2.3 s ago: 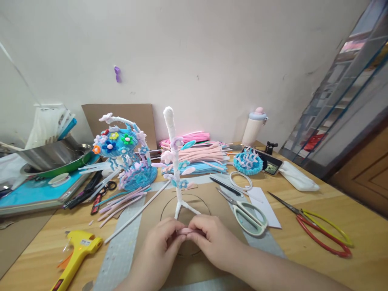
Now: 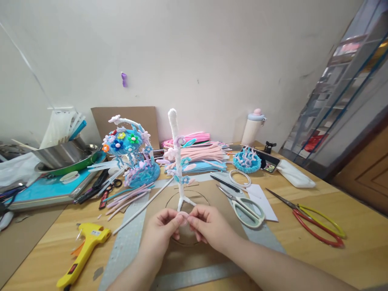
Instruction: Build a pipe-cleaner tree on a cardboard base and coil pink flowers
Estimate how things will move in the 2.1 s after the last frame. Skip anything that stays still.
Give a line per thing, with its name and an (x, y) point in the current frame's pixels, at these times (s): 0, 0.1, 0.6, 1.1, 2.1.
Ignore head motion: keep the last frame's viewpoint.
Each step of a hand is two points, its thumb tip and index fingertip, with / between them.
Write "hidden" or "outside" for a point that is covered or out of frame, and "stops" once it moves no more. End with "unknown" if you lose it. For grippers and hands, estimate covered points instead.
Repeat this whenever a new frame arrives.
coiled pink pipe cleaner: (184, 217) (183, 217) (186, 215) (193, 198) (187, 207)
left hand: (185, 215)/(183, 221) (184, 215)/(183, 221) (181, 211)/(182, 211) (186, 237)/(192, 213) (191, 211)/(191, 216)
right hand: (184, 217)/(191, 225) (184, 217)/(189, 224) (188, 210)/(190, 220) (197, 194)/(196, 206) (190, 207)/(194, 214)

